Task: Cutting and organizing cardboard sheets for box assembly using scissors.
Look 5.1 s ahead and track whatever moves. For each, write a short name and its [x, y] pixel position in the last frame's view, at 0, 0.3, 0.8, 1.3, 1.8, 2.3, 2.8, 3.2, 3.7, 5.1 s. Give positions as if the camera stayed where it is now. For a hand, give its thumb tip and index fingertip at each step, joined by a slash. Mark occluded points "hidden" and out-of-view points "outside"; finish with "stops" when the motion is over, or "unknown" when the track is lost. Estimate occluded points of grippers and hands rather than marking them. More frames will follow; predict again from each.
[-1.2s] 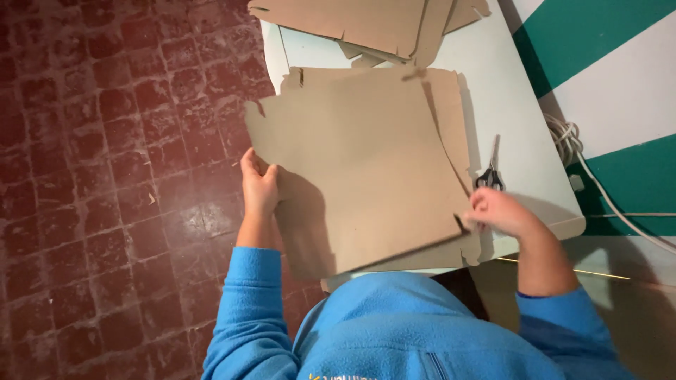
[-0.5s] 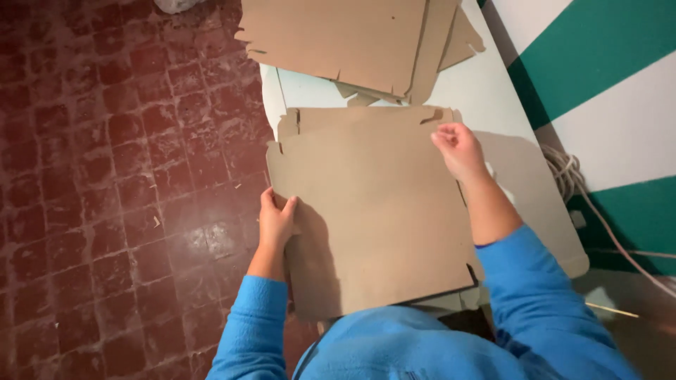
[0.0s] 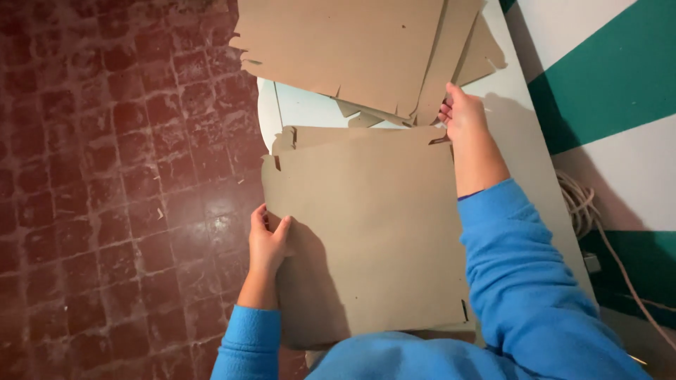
flat die-cut cardboard sheet: [368, 239] [367, 239] [374, 245] outside stops
stack of die-cut cardboard sheets: [349, 51] [357, 51] [348, 53] [374, 162] [374, 162] [374, 162] [445, 174] [517, 362] [506, 343] [581, 343]
left hand: [287, 218]/[269, 204] [289, 219]/[266, 203] [317, 226]/[306, 206] [303, 229]/[292, 215] [269, 242]/[260, 224] [271, 233]/[263, 210] [316, 193]/[307, 177] [332, 172]/[334, 187] [322, 185]/[327, 168] [341, 153]/[340, 128]
right hand: [449, 88]/[450, 95] [427, 83]/[428, 83] [423, 91]/[431, 80] [428, 126]/[433, 118] [409, 170]/[413, 164] [437, 167]/[433, 167] [476, 191]/[469, 183] [475, 251]/[474, 246] [447, 269]/[433, 261] [508, 242]/[518, 226]

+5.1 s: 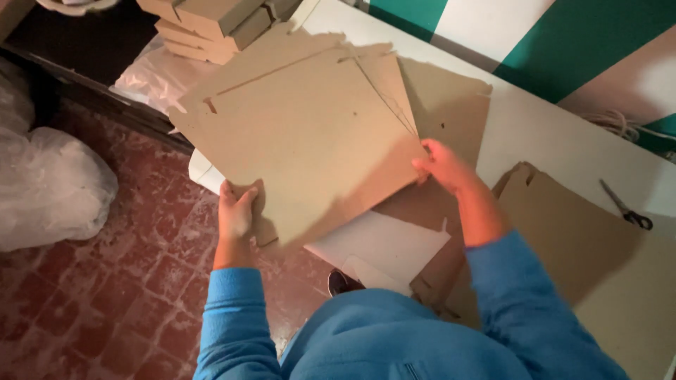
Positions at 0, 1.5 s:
stack of die-cut cardboard sheets: [301, 137] [409, 153]
left hand: [255, 189]/[244, 174] [284, 161]/[272, 143]
right hand: [414, 162]/[415, 148] [466, 164]/[480, 142]

